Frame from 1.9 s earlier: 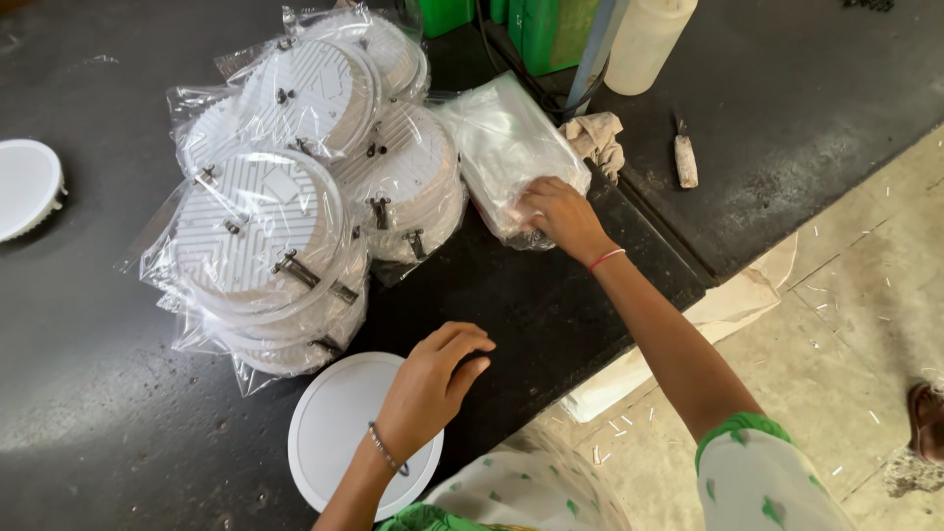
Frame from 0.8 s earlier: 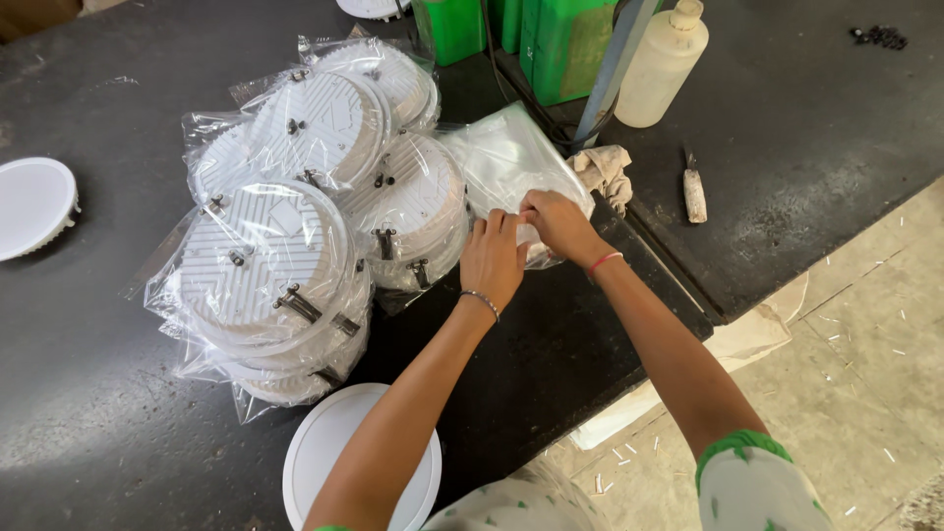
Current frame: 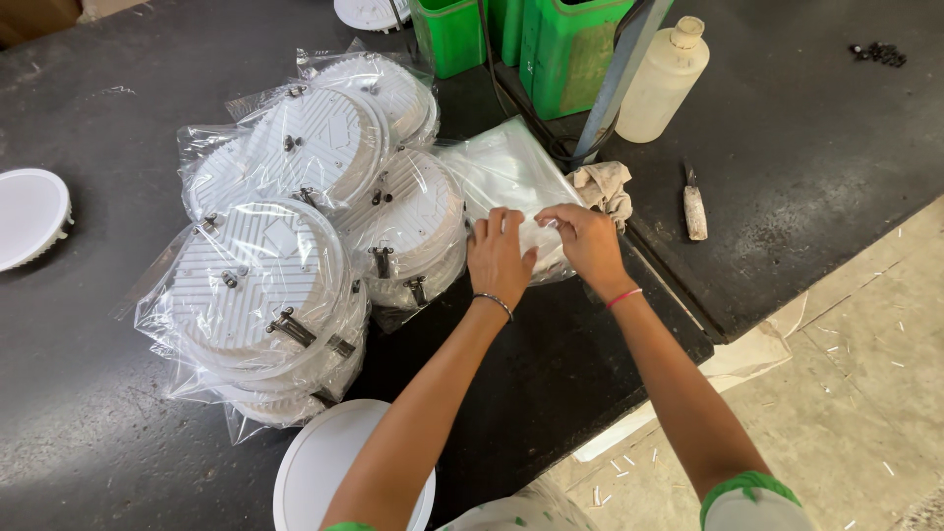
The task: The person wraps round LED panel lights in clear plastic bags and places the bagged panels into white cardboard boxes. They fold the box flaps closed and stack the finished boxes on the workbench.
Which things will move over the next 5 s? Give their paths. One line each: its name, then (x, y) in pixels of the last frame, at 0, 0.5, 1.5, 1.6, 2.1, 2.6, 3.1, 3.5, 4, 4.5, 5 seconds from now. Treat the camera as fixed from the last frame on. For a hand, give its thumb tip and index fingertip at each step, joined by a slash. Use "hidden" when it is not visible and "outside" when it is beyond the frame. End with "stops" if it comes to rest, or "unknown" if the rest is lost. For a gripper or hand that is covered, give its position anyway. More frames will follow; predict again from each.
clear plastic bag: (510, 192) (544, 217) (535, 461) (483, 463) outside outside outside outside outside outside outside
left hand: (530, 250)/(520, 223) (521, 233)/(526, 215) (498, 340)/(488, 320) (410, 359)/(403, 350) outside outside outside outside outside outside outside
right hand: (553, 222)/(542, 214) (639, 223)/(628, 212) (547, 362)/(553, 329) (523, 383)/(518, 358) (250, 454)/(240, 456) outside outside outside outside outside outside/(144, 503)

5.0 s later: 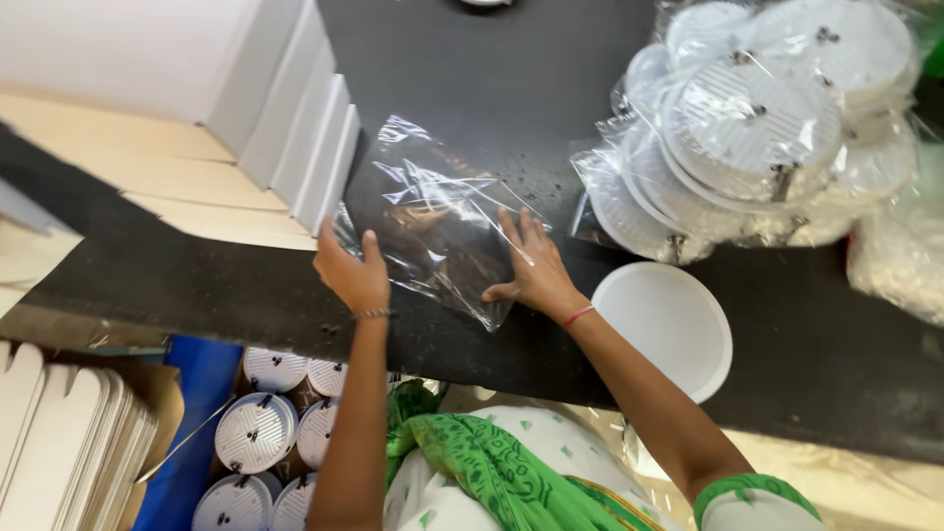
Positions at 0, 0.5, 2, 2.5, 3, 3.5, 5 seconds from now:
round white LED panel light: (661, 333) (661, 333) (555, 293) (513, 272) (474, 232) (458, 208) (517, 310)
clear plastic bag: (440, 221) (445, 197) (461, 232) (445, 233) (468, 221) (464, 208) (513, 297)
left hand: (373, 223)/(326, 206) (495, 271)/(496, 230) (547, 255)/(537, 249) (542, 265)/(537, 265) (557, 296)/(552, 274) (500, 257)/(509, 239) (500, 225)/(484, 217)
right hand: (486, 302)/(504, 208) (524, 293)/(528, 256) (626, 284)/(604, 284) (579, 283)/(563, 275) (529, 244)/(520, 229) (521, 204)/(520, 203) (551, 255)/(522, 252)

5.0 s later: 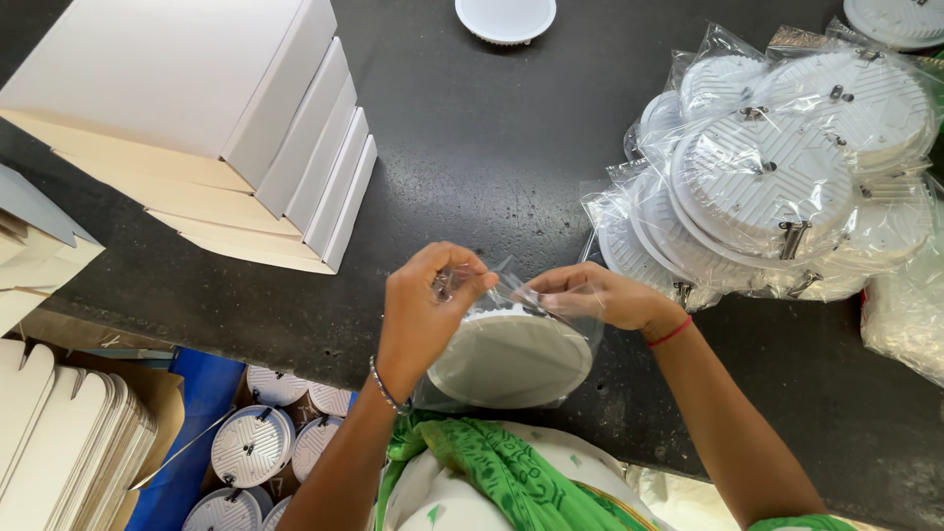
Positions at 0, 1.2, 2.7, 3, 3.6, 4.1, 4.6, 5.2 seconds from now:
round white LED panel light: (509, 357) (493, 362) (505, 374) (530, 365) (770, 369) stops
clear plastic bag: (506, 342) (492, 351) (508, 367) (534, 358) (771, 375) stops
clear plastic bag: hidden hidden hidden hidden outside outside (932, 386) (719, 359)
left hand: (493, 277)/(478, 267) (493, 276)/(486, 270) (485, 320)/(499, 306) (530, 302)/(530, 260) (614, 328)/(610, 292) (684, 345)/(683, 313) (888, 422)/(912, 319) (693, 317)/(687, 300)
right hand: (545, 305)/(518, 298) (501, 296)/(493, 300) (505, 317)/(514, 307) (567, 330)/(575, 324) (862, 355)/(864, 354) outside (908, 352)/(904, 331) (738, 339)/(741, 323)

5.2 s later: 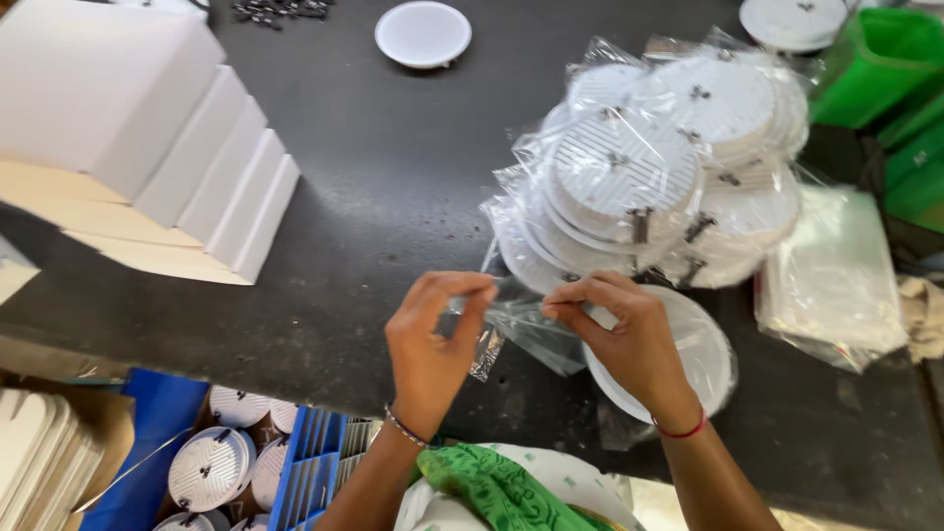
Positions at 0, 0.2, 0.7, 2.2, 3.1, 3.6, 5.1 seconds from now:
clear plastic bag: (524, 332) (462, 321) (403, 320) (395, 283) (363, 287) (356, 255) (368, 241)
round white LED panel light: (423, 34) (423, 34) (423, 34) (423, 34) (423, 34) hidden (429, 73)
left hand: (491, 293)/(479, 276) (395, 284)/(392, 273) (326, 279)/(338, 286) (381, 368)/(404, 308) (265, 254)/(265, 257) (374, 316)/(367, 264) (386, 311)/(390, 299)
right hand: (557, 315)/(557, 300) (537, 286)/(538, 273) (486, 241)/(488, 273) (406, 336)/(397, 316) (366, 291)/(380, 221) (382, 284)/(378, 226) (415, 62)/(427, 61)

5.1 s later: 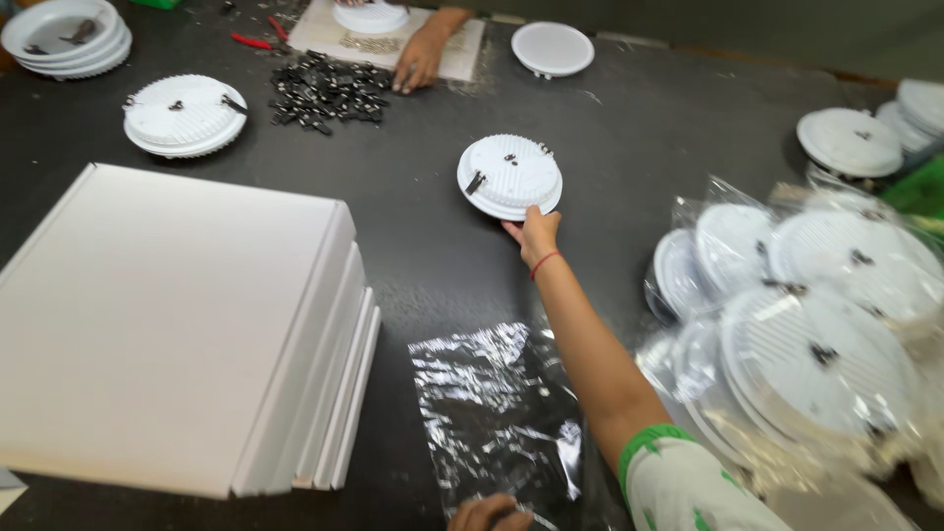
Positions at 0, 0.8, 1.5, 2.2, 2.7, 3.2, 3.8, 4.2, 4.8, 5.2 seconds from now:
clear plastic bag: (494, 420) outside (579, 523) outside outside outside outside outside outside outside
round white LED panel light: (507, 171) (572, 324) outside outside outside (528, 520) outside outside outside outside
round white LED panel light: (513, 192) (518, 310) (548, 271) stops
left hand: (524, 512)/(531, 499) outside outside outside outside outside outside outside outside outside
right hand: (527, 197)/(533, 192) (648, 370)/(624, 361) outside outside outside/(606, 514) (595, 506)/(580, 478) (699, 527)/(661, 505) outside outside outside

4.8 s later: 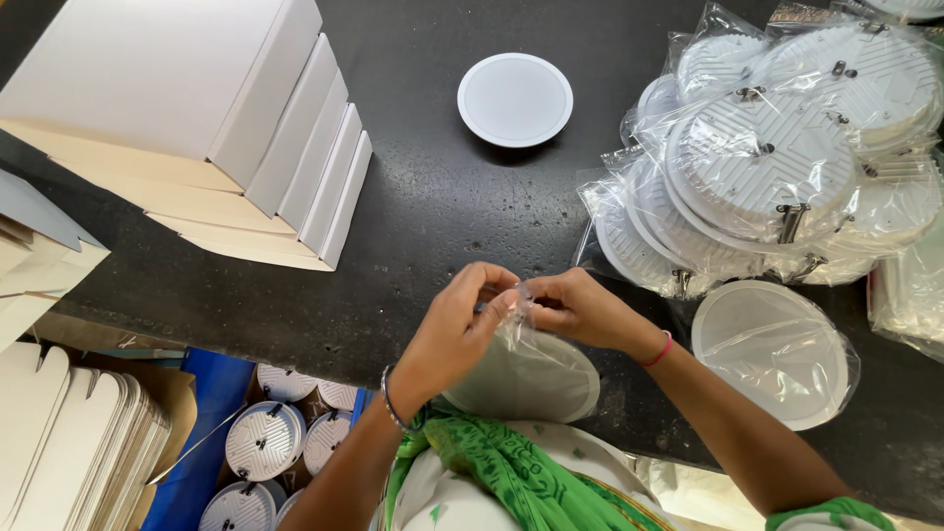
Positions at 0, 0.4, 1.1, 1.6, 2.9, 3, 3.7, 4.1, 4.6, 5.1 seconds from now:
clear plastic bag: (522, 361) (522, 368) (520, 368) (542, 380) (746, 341) (748, 341) (798, 320) stops
round white LED panel light: (522, 376) (523, 381) (518, 379) (539, 387) (755, 336) (758, 336) (806, 323) stops
left hand: (515, 301)/(510, 288) (525, 320)/(519, 306) (500, 335)/(513, 324) (529, 347)/(540, 313) (716, 374)/(704, 345) (718, 375)/(697, 335) (885, 356)/(910, 319) (935, 339)/outside (914, 342)/(941, 298) (912, 324)/outside
right hand: (527, 314)/(520, 305) (521, 315)/(519, 316) (519, 311)/(522, 320) (537, 341)/(531, 319) outside outside outside outside outside outside

